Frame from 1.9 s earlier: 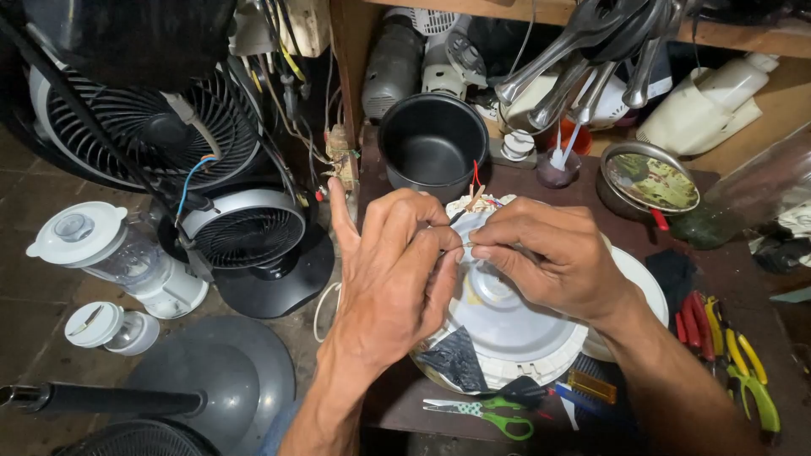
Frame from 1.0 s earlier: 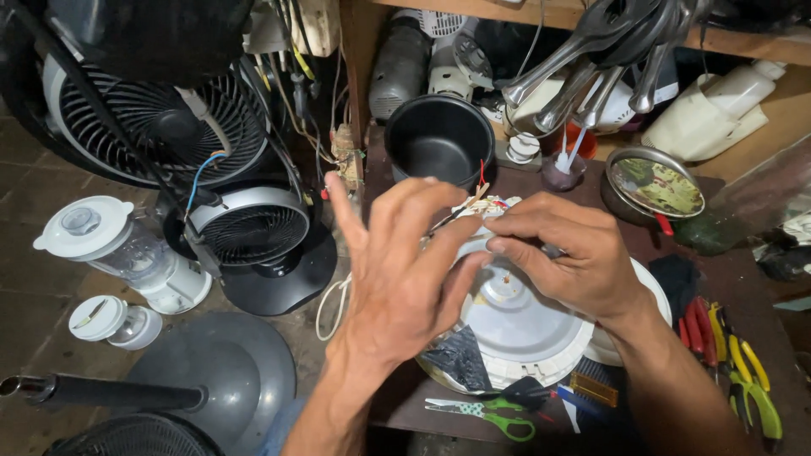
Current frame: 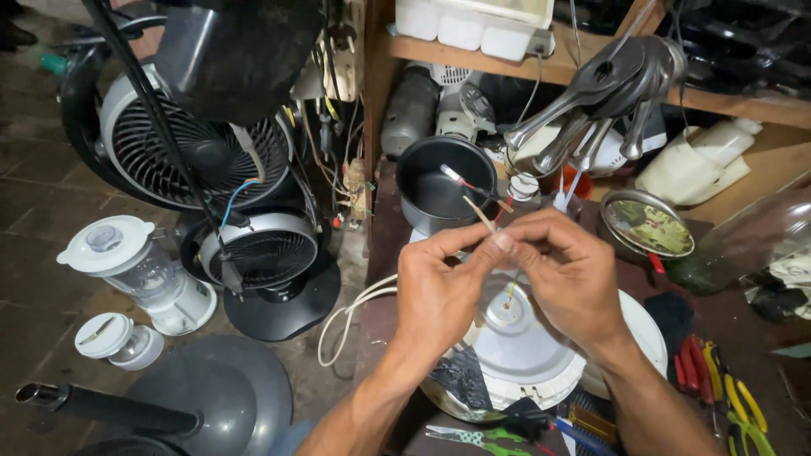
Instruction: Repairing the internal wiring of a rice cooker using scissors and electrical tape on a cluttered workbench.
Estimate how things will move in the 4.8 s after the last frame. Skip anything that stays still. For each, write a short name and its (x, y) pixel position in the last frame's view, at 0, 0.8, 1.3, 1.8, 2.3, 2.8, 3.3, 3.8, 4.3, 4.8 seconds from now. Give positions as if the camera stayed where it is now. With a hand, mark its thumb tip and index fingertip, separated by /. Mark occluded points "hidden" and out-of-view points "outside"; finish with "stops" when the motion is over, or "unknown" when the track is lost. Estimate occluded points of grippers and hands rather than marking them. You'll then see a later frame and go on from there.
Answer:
bundle of thin colored wires with sleeves: (482, 213) (480, 217) (479, 219) (486, 218) (499, 223) (506, 231) (503, 230) (507, 234) (492, 240) (489, 249)
left hand: (507, 238)/(496, 226) (494, 234)/(495, 239) (487, 231)/(491, 233) (488, 231)/(495, 233) (496, 243)/(500, 240) (501, 250)/(507, 248) (501, 247)/(506, 250) (504, 251)/(506, 260) (495, 259)/(490, 264) (469, 253)/(450, 238)
right hand: (506, 236)/(504, 234) (497, 246)/(493, 255) (493, 251)/(490, 257) (528, 232)/(528, 215) (506, 210)/(521, 171) (505, 220)/(528, 188) (509, 232)/(536, 197) (504, 233)/(527, 212) (532, 291)/(530, 260) (518, 284)/(526, 260)

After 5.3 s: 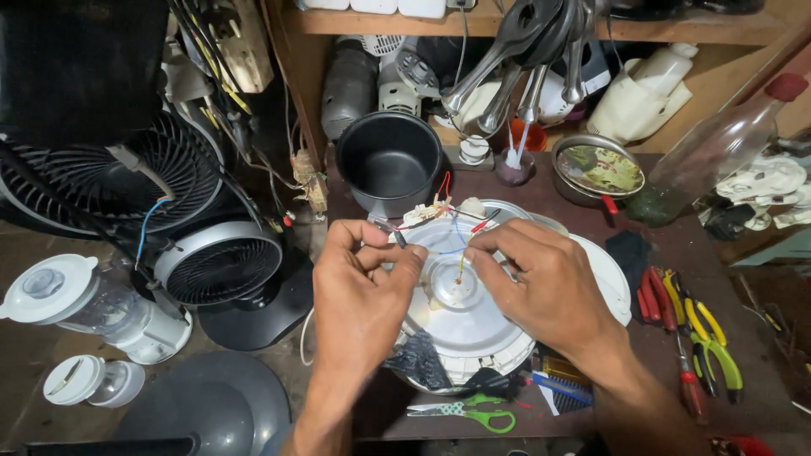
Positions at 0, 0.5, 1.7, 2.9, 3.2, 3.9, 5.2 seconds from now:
bundle of thin colored wires with sleeves: (418, 233) (396, 198) (369, 190) (366, 195) (368, 196) (370, 196) (381, 200)
left hand: (418, 249)/(386, 247) (375, 210)/(343, 232) (351, 195)/(329, 217) (363, 204)/(330, 228) (362, 204)/(330, 230) (368, 205)/(334, 232) (384, 212)/(346, 234)
right hand: (474, 253)/(474, 254) (444, 205)/(439, 201) (405, 184)/(396, 172) (402, 207)/(395, 200) (404, 207)/(397, 197) (406, 207)/(406, 201) (405, 212)/(403, 207)

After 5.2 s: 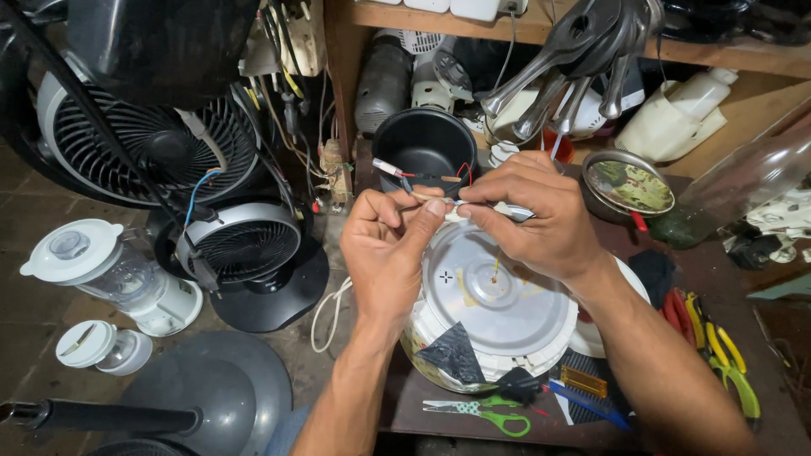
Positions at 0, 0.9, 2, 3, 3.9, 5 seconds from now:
bundle of thin colored wires with sleeves: (436, 190) (438, 190) (440, 192) (448, 200) (451, 205) (464, 222)
left hand: (437, 202)/(396, 221) (441, 205)/(400, 227) (438, 204)/(401, 223) (457, 226)/(460, 221) (461, 228)/(459, 228) (460, 259)/(455, 190)
right hand: (460, 205)/(459, 199) (461, 215)/(463, 186) (475, 218)/(474, 196) (467, 212)/(460, 205) (468, 217)/(470, 224) (494, 249)/(486, 207)

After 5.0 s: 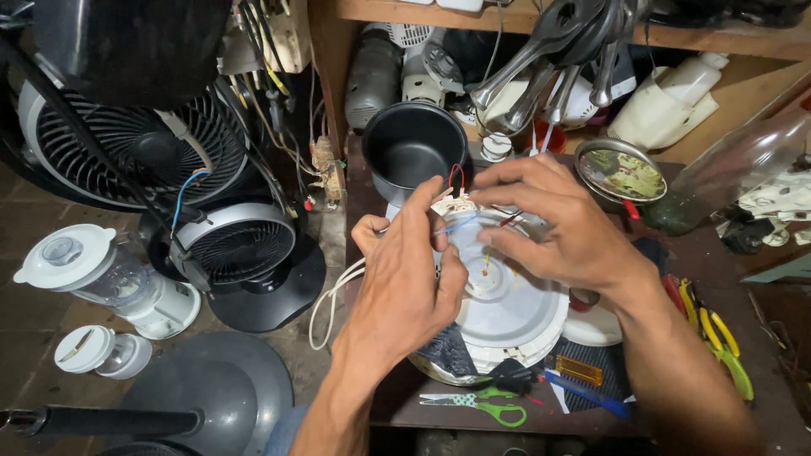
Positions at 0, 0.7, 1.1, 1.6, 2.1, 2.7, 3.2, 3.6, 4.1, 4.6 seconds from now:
bundle of thin colored wires with sleeves: (449, 215) (478, 222) (469, 230) (468, 233) (472, 226) (472, 224) (468, 222) (469, 220) (465, 225) (453, 217)
left hand: (446, 252)/(438, 183) (449, 269)/(475, 228) (476, 262)/(467, 197) (467, 261)/(459, 240) (471, 252)/(472, 246) (463, 256)/(478, 249) (462, 249)/(467, 247) (458, 251)/(461, 248) (452, 256)/(457, 249) (441, 249)/(439, 244)
right hand: (481, 241)/(471, 199) (499, 256)/(501, 236) (498, 252)/(498, 247) (505, 245)/(503, 238) (497, 250)/(496, 247) (493, 252)/(493, 236) (506, 244)/(507, 221) (534, 284)/(530, 266) (528, 359)/(523, 331) (482, 204)/(469, 185)

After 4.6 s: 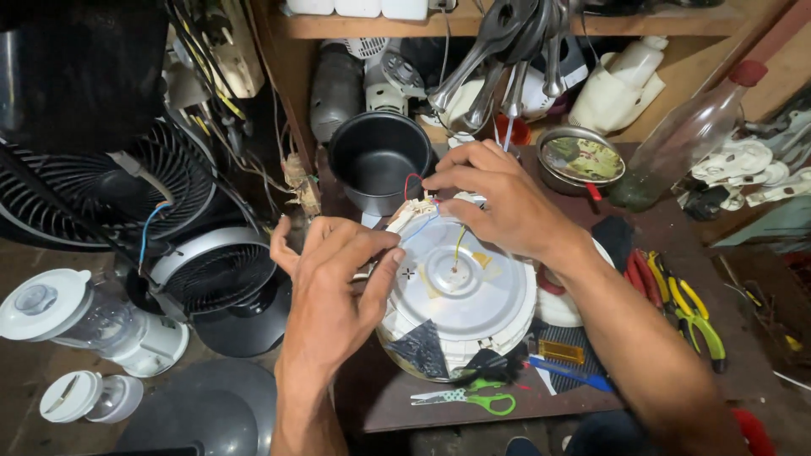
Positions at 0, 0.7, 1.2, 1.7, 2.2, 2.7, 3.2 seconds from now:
right hand: (441, 206)/(425, 189) (421, 213)/(411, 205) (423, 218)/(421, 217) (426, 225)/(429, 220) (423, 224)/(426, 222) (421, 235)/(426, 224) (421, 243)/(425, 239)

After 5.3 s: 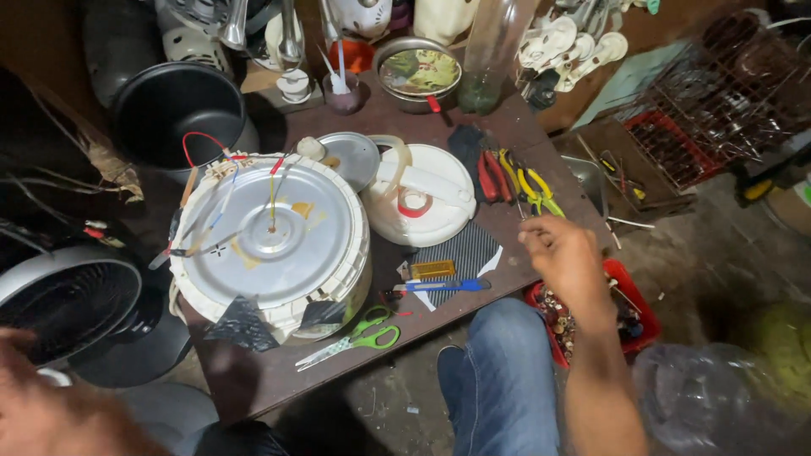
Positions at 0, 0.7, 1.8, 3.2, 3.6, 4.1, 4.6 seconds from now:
green-handled scissors: (351, 341) (351, 341) (352, 341) (360, 378) (351, 375) (342, 383) (405, 358)
piece of black tape: (242, 326) (242, 326) (241, 331) (273, 352) (277, 361) (249, 384) (192, 361)
right hand: (525, 235)/(521, 227) (470, 276)/(461, 268) (385, 346)/(376, 349) (379, 424)/(372, 383) (365, 425)/(359, 384) (359, 420)/(356, 390) (427, 392)/(419, 360)

